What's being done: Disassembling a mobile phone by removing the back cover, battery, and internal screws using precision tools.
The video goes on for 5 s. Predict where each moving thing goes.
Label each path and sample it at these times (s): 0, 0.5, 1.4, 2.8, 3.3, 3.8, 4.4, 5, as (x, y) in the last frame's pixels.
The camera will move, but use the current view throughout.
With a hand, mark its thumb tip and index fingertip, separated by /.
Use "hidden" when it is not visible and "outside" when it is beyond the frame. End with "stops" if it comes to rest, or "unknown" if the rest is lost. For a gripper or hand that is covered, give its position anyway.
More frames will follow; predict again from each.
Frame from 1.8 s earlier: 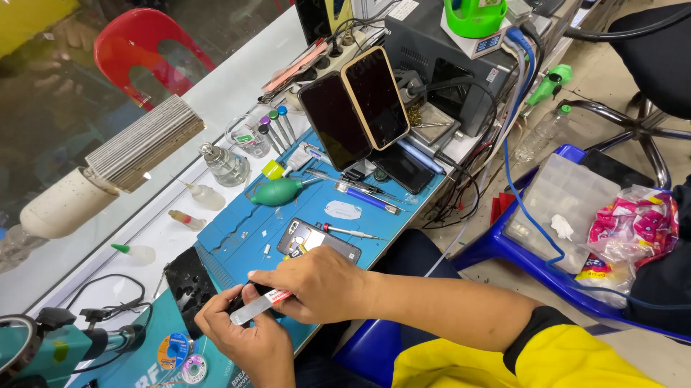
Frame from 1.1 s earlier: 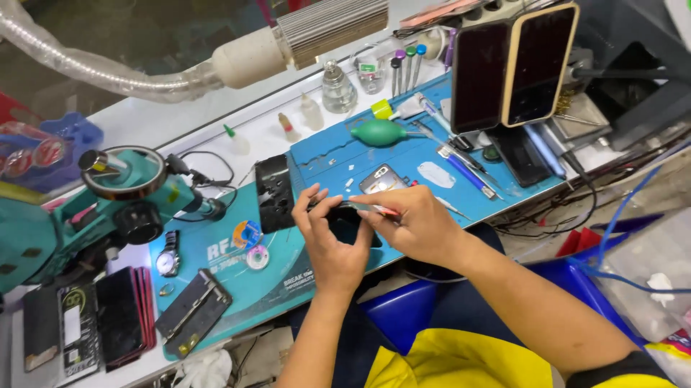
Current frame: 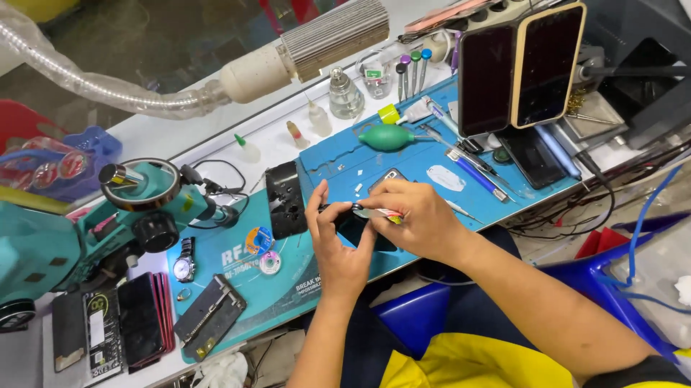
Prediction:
phone body with screen and battery: (360, 228) (355, 227) (332, 224) (329, 226) (326, 228) stops
thin metal pry tool with red and white label: (379, 213) (369, 203) (409, 176) (399, 218) (399, 220) (380, 263) (398, 226) (396, 227)
left hand: (372, 216)/(348, 206) (363, 212)/(340, 204) (319, 207)/(291, 206) (316, 208)/(287, 210) (313, 211)/(284, 214) (322, 214)/(282, 218) (319, 223)/(279, 227) (323, 221)/(282, 224)
right hand: (372, 215)/(362, 208) (359, 205)/(350, 209) (399, 174)/(376, 189) (376, 221)/(378, 219) (372, 223)/(375, 218) (365, 241)/(365, 242) (374, 231)/(377, 231) (374, 229)/(378, 230)

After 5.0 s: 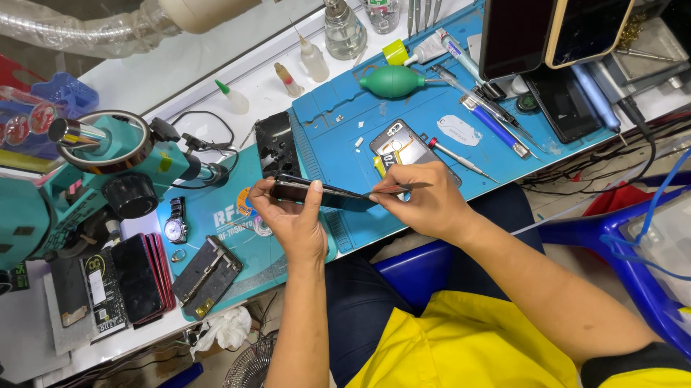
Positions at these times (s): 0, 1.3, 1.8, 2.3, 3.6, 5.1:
phone body with screen and battery: (321, 194) (316, 200) (319, 197) (318, 197) (291, 207) (318, 200)
thin metal pry tool with red and white label: (399, 188) (486, 134) stops
left hand: (318, 181)/(272, 185) (326, 187)/(261, 190) (295, 184)/(276, 187) (300, 173)/(272, 181) (327, 199)/(249, 173) (285, 208)/(324, 160)
right hand: (374, 190)/(379, 192) (353, 202)/(351, 182) (379, 176)/(374, 169) (364, 178)/(363, 181) (316, 156)/(298, 140) (342, 249)/(338, 197)

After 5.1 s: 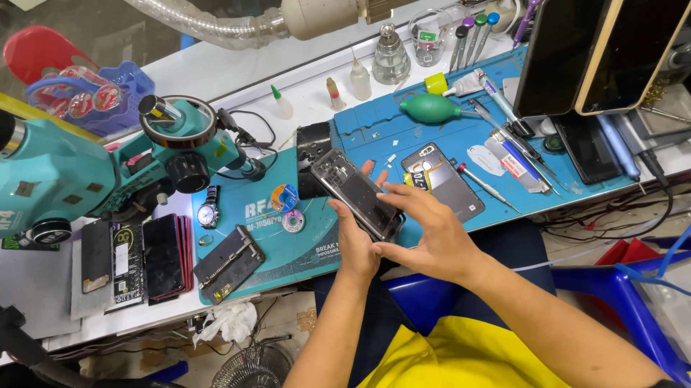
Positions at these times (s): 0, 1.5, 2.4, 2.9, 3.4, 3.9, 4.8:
phone body with screen and battery: (357, 198) (351, 201) (336, 201) stops
phone mid-frame with metal plate: (357, 194) (390, 167) (437, 115) (414, 129) (403, 134) (371, 143) (367, 143)
left hand: (326, 201)/(364, 165) (315, 193)/(350, 171) (291, 203)/(331, 170) (292, 202)/(335, 169) (289, 204)/(338, 171) (288, 207)/(331, 169) (293, 203)/(327, 172)
right hand: (375, 245)/(379, 196) (425, 180)/(412, 178) (473, 136)/(473, 126) (446, 145)/(444, 138) (433, 148)/(431, 141) (394, 153)/(393, 143) (434, 194)/(435, 179)

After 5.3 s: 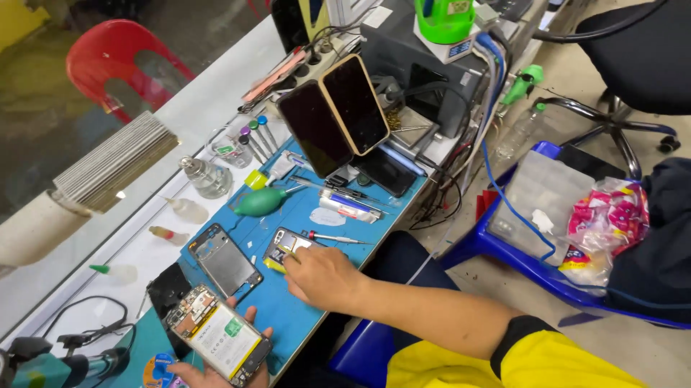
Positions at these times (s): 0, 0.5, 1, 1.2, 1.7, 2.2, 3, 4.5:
phone body with screen and battery: (218, 335) (201, 345) (200, 336) (196, 340) (188, 348) (185, 366) (224, 360) (213, 380)
phone mid-frame with metal plate: (225, 262) (225, 262) (225, 262) (225, 262) (225, 262) (225, 262) (225, 262) (233, 302)
yellow T-7000 glue tube: (276, 264) (301, 222) stops
silver precision screwdriver with red cap: (337, 238) (337, 238) (326, 237) (327, 231) (321, 233) (302, 252) (337, 257) (337, 257)
left hand: (170, 366)/(209, 305) (178, 356)/(202, 306) (237, 326)/(201, 305) (241, 326)/(206, 306) (232, 334)/(193, 315) (219, 352)/(190, 338) (311, 351)/(220, 333) (241, 321)/(214, 308)
right hand: (289, 278)/(295, 269) (334, 215)/(329, 209) (350, 241)/(355, 240) (350, 237)/(358, 236) (343, 236)/(350, 231) (317, 264)/(319, 256) (329, 239)/(327, 226) (248, 279)/(241, 281)

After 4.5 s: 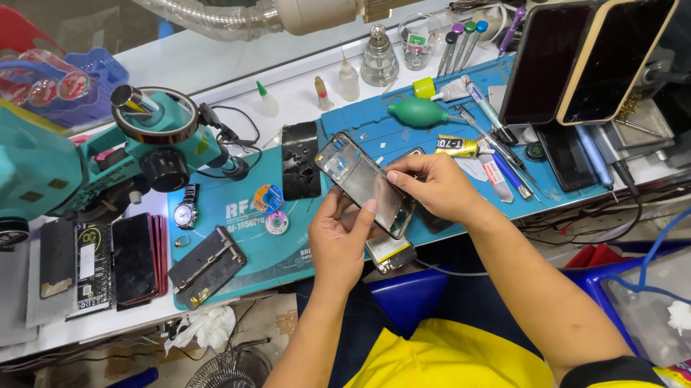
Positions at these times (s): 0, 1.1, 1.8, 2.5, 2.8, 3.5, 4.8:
phone body with screen and battery: (385, 246) (385, 246) (383, 226) (379, 211) (370, 211) (371, 213) (394, 210)
phone mid-frame with metal plate: (365, 185) (400, 158) (446, 173) stops
left hand: (375, 205)/(352, 180) (350, 215)/(333, 202) (384, 269)/(378, 265) (390, 247)/(354, 210) (403, 244)/(348, 205) (389, 227)/(344, 199) (394, 225)/(351, 201)
right hand: (391, 174)/(382, 172) (428, 173)/(426, 167) (470, 180)/(475, 171) (408, 231)/(401, 220) (397, 219)/(395, 217) (386, 205)/(385, 203) (394, 215)/(389, 201)

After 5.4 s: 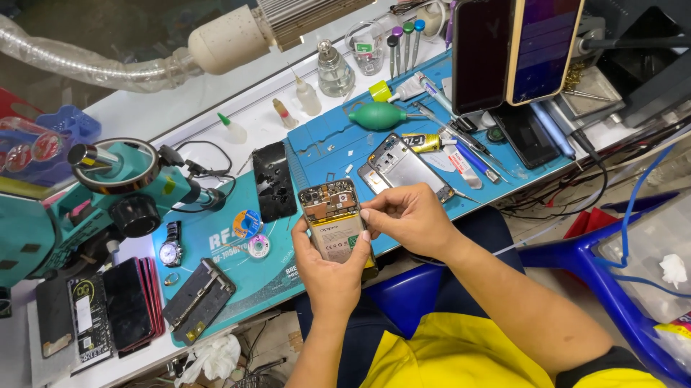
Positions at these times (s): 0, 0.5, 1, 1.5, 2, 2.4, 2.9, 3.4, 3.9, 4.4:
phone body with screen and battery: (336, 226) (337, 226) (339, 228) (327, 224) (326, 217) (326, 213) (328, 221) (328, 218) (331, 206) (331, 208)
phone mid-frame with metal plate: (408, 171) (408, 171) (408, 171) (408, 171) (404, 168) (395, 164) (394, 166) (398, 160) (328, 200) (328, 202)
left hand: (365, 234)/(322, 215) (364, 237)/(318, 212) (368, 242)/(321, 217) (354, 232)/(310, 214) (318, 228)/(307, 213) (318, 226)/(315, 205) (324, 222)/(317, 205) (320, 220)/(315, 203) (309, 227)/(329, 194) (307, 226)/(340, 203)
right hand: (362, 214)/(359, 218) (366, 213)/(360, 210) (365, 216)/(362, 218) (374, 196)/(376, 192) (416, 199)/(433, 156) (407, 177)/(404, 167) (424, 164)/(397, 164) (430, 167)/(399, 157) (343, 234)/(330, 198) (343, 234)/(326, 201)

